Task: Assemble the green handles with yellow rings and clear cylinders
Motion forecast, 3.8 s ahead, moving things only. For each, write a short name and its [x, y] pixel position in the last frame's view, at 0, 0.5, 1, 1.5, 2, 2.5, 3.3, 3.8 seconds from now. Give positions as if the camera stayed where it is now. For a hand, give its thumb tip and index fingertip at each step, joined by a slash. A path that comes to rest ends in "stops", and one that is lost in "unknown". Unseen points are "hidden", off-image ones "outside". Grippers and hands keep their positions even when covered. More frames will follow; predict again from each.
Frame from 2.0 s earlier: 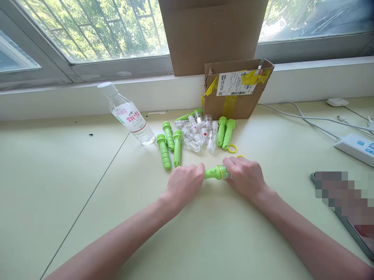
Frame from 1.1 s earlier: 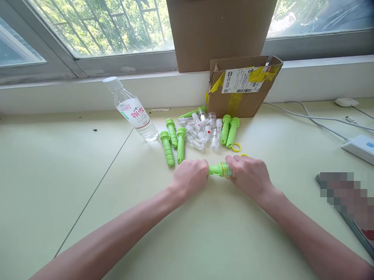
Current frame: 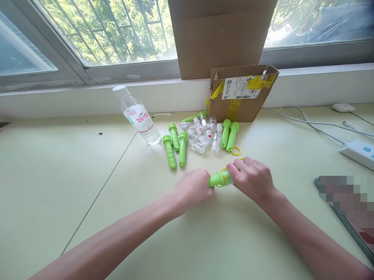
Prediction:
green handle with clear cylinder cap: [218, 179] [223, 169] [240, 152] [263, 144] [264, 147] [267, 149] stops
yellow ring: hidden [228, 177] [227, 175] [226, 173] [211, 163] [209, 163] [215, 164] [220, 165]
left hand: [205, 187]/[204, 193] [211, 177]/[210, 182] [246, 189]/[241, 162] [224, 181]/[224, 178] [211, 167]/[210, 170] [209, 165]/[210, 165] [217, 165]/[213, 163] [221, 168]/[215, 163]
right hand: [235, 164]/[239, 175] [241, 159]/[236, 157] [236, 157]/[240, 139] [260, 150]/[271, 131] [263, 151]/[263, 141] [243, 157]/[239, 149] [219, 174]/[217, 167] [221, 175]/[220, 170]

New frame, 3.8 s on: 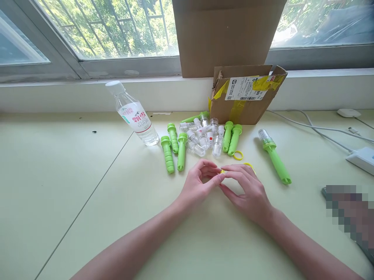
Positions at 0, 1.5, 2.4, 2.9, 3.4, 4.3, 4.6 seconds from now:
green plastic handle: [182, 152] [182, 152] [204, 153] [217, 168] [219, 169] [217, 173] [217, 172]
yellow ring: [223, 172] [234, 165] [236, 163] [240, 160] [240, 160] [237, 163] [237, 163]
left hand: [225, 175]/[217, 170] [207, 165]/[206, 163] [199, 167]/[193, 173] [201, 178]/[203, 172] [202, 179]/[205, 175] [205, 182]/[206, 175] [206, 182]/[207, 175]
right hand: [223, 182]/[223, 177] [234, 171]/[233, 157] [236, 170]/[237, 158] [241, 170]/[241, 152] [244, 167]/[239, 152] [235, 174]/[235, 156] [234, 173]/[234, 158]

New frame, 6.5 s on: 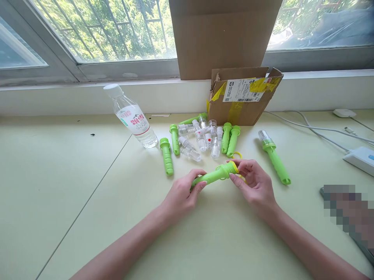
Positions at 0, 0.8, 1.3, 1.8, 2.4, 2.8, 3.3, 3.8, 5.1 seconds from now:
yellow ring: [234, 166] [233, 168] [234, 169] [231, 168] [230, 169] [229, 170] stops
left hand: [204, 182]/[206, 179] [211, 189]/[206, 181] [208, 184]/[205, 184] [206, 180]/[205, 187] [212, 189]/[201, 184] [210, 185]/[202, 190] [208, 184]/[201, 195] [211, 189]/[205, 183] [211, 187]/[202, 183]
right hand: [233, 175]/[238, 173] [232, 175]/[239, 177] [232, 179]/[238, 176] [231, 179]/[236, 175] [230, 180]/[235, 178] [227, 183]/[233, 177] [225, 185]/[235, 180] stops

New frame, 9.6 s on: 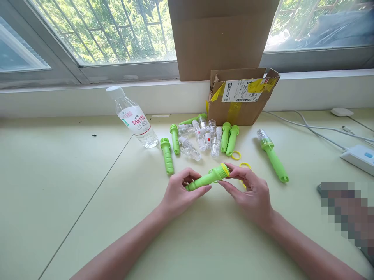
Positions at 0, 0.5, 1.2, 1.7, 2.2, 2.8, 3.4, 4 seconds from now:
left hand: [210, 187]/[201, 184] [210, 186]/[204, 186] [211, 189]/[202, 183] [209, 186]/[203, 186] [210, 186]/[203, 188] [210, 184]/[204, 190] [211, 188]/[204, 188] [210, 185]/[206, 190]

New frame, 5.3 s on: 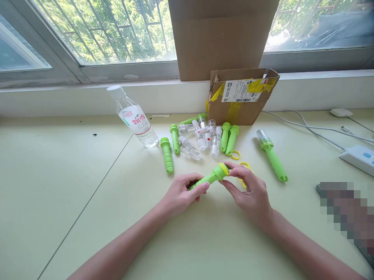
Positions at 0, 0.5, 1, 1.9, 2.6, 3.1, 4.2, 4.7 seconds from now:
left hand: [210, 185]/[207, 194] [213, 189]/[206, 186] [211, 187]/[209, 188] [209, 185]/[209, 197] [211, 188]/[209, 193] [213, 189]/[204, 190] [214, 189]/[205, 186] [211, 186]/[209, 193]

